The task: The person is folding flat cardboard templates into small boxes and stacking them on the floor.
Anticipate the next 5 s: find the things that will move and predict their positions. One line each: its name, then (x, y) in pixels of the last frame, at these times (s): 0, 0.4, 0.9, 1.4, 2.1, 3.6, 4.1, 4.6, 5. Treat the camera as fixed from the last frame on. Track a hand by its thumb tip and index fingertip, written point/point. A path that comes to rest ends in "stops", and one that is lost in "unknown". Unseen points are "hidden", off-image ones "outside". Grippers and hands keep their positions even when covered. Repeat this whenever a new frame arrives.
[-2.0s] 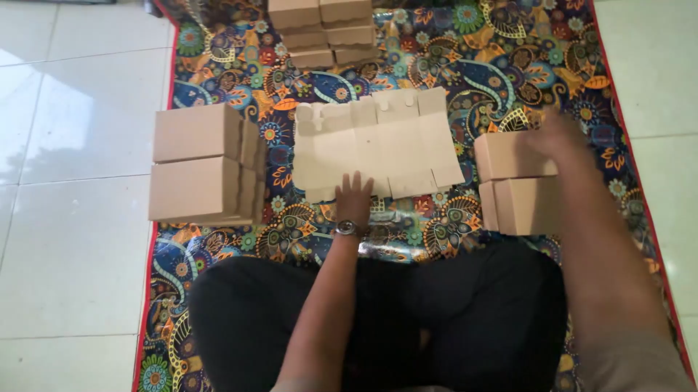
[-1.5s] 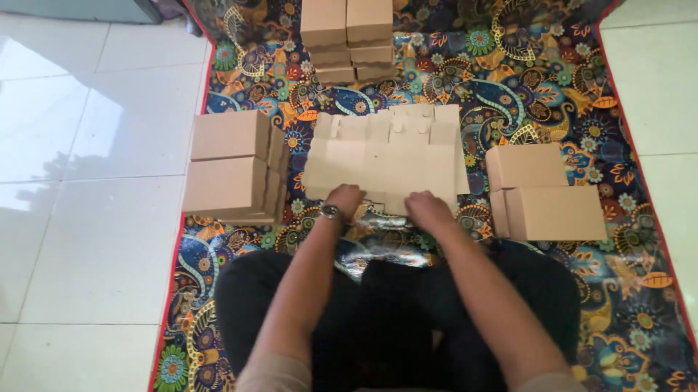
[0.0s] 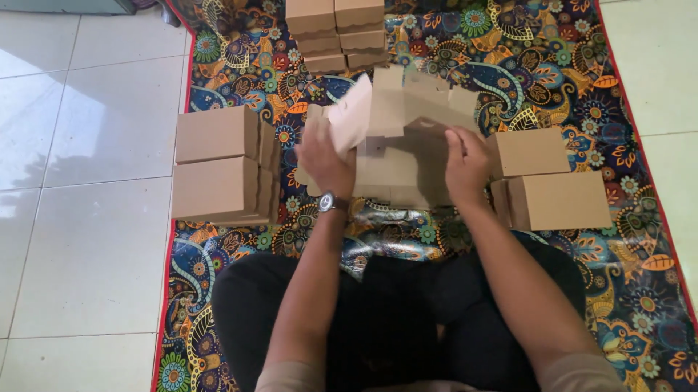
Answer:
brown cardboard box template: (395, 118) (396, 152) (384, 162) (386, 144) (385, 141) (383, 138) (381, 142) (394, 188) (392, 197)
left hand: (348, 141)/(327, 117) (346, 138)/(340, 144) (352, 170)/(335, 163) (356, 151)/(336, 145) (383, 169)/(374, 161) (395, 188)/(389, 166) (342, 152)/(345, 158) (366, 189)/(346, 174) (359, 174)/(349, 167)
right hand: (449, 130)/(446, 132) (373, 191)/(377, 183) (422, 181)/(433, 166) (426, 159)/(435, 153) (388, 209)/(393, 173) (388, 217)/(393, 181) (391, 197)/(397, 167) (426, 224)/(422, 215) (436, 197)/(440, 194)

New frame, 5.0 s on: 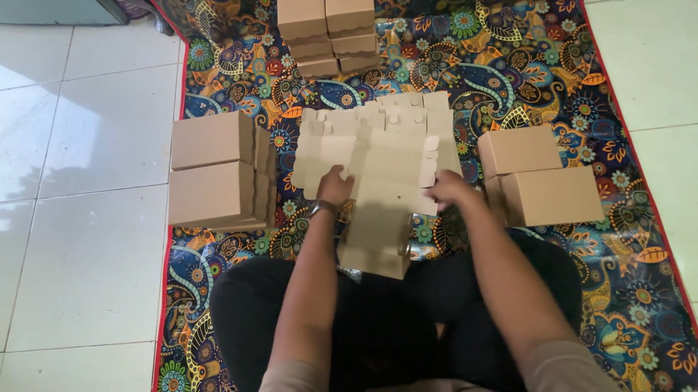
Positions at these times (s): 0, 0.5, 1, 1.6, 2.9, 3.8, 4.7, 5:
brown cardboard box template: (385, 196) (377, 195) (376, 199) (378, 204) (380, 203) (385, 196) (386, 192) (377, 155)
left hand: (352, 174)/(341, 167) (359, 169)/(359, 162) (353, 185)/(362, 176) (351, 170)/(356, 162) (357, 154)/(354, 147) (351, 147)/(362, 142) (363, 143)/(357, 114) (401, 149)/(377, 136)
right hand: (428, 195)/(432, 191) (405, 191)/(394, 175) (391, 175)/(400, 163) (402, 175)/(406, 154) (410, 158)/(409, 140) (418, 144)/(407, 137) (415, 139)/(418, 135) (437, 141)/(442, 137)

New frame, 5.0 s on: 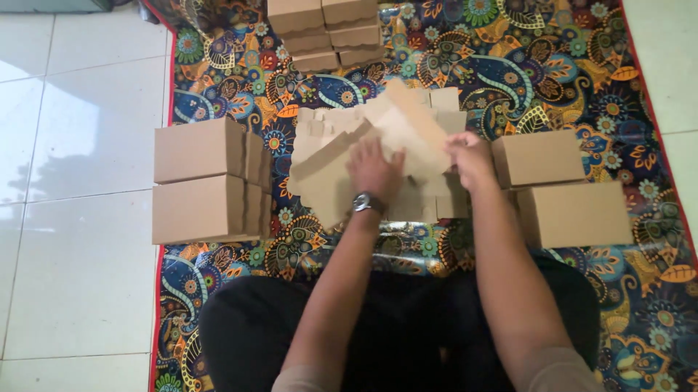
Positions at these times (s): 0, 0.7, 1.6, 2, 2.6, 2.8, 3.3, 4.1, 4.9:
brown cardboard box template: (376, 158) (372, 173) (347, 185) (360, 184) (382, 185) (377, 185) (368, 187) (397, 174) (337, 210)
left hand: (403, 154)/(377, 138) (394, 206)/(372, 155) (367, 213)/(355, 172) (366, 228)/(346, 184) (396, 232)/(387, 190) (365, 218)/(371, 203) (372, 216)/(362, 178) (378, 222)/(360, 178) (379, 217)/(365, 176)
right hand: (444, 143)/(449, 137) (437, 177)/(433, 168) (369, 201)/(378, 172) (404, 172)/(409, 160) (416, 193)/(408, 177) (396, 200)/(398, 188) (382, 210)/(390, 200) (435, 186)/(426, 164) (367, 189)/(362, 173)

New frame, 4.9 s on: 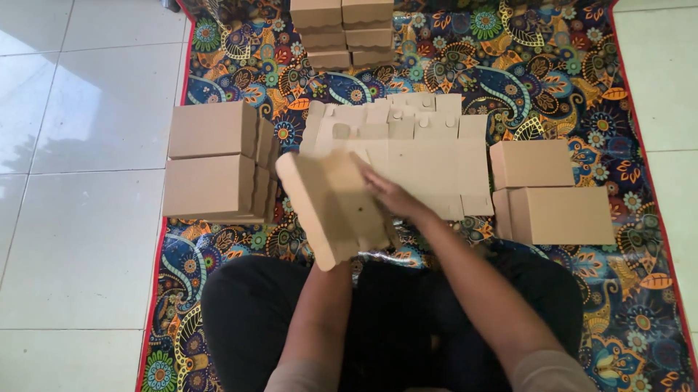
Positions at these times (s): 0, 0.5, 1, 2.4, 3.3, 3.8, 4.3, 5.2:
brown cardboard box template: (336, 207) (333, 206) (326, 204) (405, 157) (404, 167) (404, 165) (401, 159) (400, 157)
left hand: (376, 217)/(365, 177) (354, 232)/(343, 193) (380, 213)/(368, 179) (357, 205)/(342, 192) (362, 203)/(362, 201) (379, 209)/(376, 210) (377, 208)/(375, 217) (379, 208)/(373, 216)
right hand: (368, 186)/(364, 172) (354, 197)/(364, 175) (368, 180)/(366, 180) (449, 174)/(473, 154) (385, 217)/(390, 219) (387, 227)/(387, 219) (390, 214)/(390, 212) (391, 212)/(390, 210)

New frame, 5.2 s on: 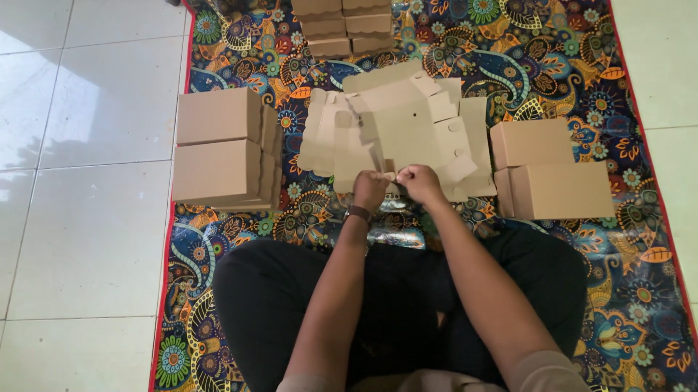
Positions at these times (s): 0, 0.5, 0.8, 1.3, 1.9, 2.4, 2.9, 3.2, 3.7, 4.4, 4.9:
brown cardboard box template: (406, 128) (402, 130) (401, 129) (416, 136) (414, 136) (415, 136) (385, 134) (385, 141) (379, 134) stops
left hand: (388, 177)/(383, 186) (390, 181)/(383, 183) (387, 176)/(385, 184) (387, 172)/(385, 185) (386, 177)/(381, 175) (396, 182)/(382, 178) (353, 180)/(349, 168) (379, 172)/(357, 156) (398, 170)/(388, 179) (397, 181)/(403, 172) (392, 181)/(398, 174)
right hand: (399, 181)/(398, 180) (398, 180)/(400, 184) (396, 180)/(398, 183) (398, 183)/(393, 177) (396, 185)/(387, 176) (392, 187)/(385, 184) (432, 165)/(466, 144) (420, 178)/(424, 179) (417, 174)/(425, 179) (401, 179)/(409, 184) (402, 181)/(408, 185)

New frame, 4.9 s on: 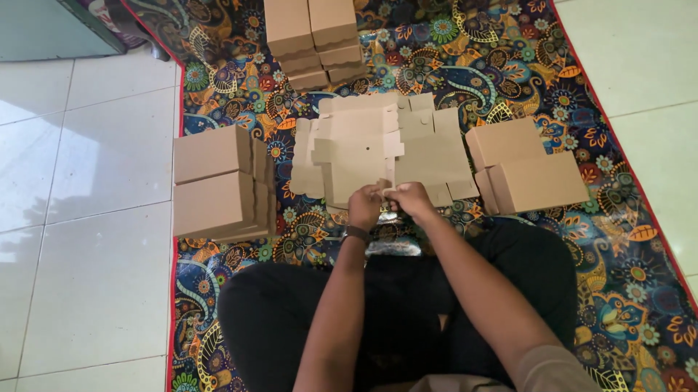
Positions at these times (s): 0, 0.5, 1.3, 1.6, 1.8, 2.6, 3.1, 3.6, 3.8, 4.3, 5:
brown cardboard box template: (361, 150) (359, 152) (360, 151) (359, 151) (354, 150) (355, 152) (363, 142) (423, 160) (423, 152) (417, 165) (412, 173)
left hand: (376, 196)/(381, 189) (381, 196)/(383, 188) (378, 196)/(384, 188) (380, 195)/(382, 187) (377, 194)/(380, 184) (388, 204)/(384, 182) (370, 177)/(351, 168) (397, 198)/(389, 164) (384, 183)/(385, 155) (367, 172)/(370, 171) (366, 171)/(368, 174)
right hand: (384, 194)/(391, 198) (387, 191)/(393, 195) (383, 194)/(391, 198) (385, 192)/(390, 195) (390, 190)/(392, 191) (390, 196)/(386, 192) (400, 189)/(408, 183) (428, 141)/(430, 138) (411, 150)/(412, 145) (380, 171)/(384, 169) (379, 172)/(375, 177)

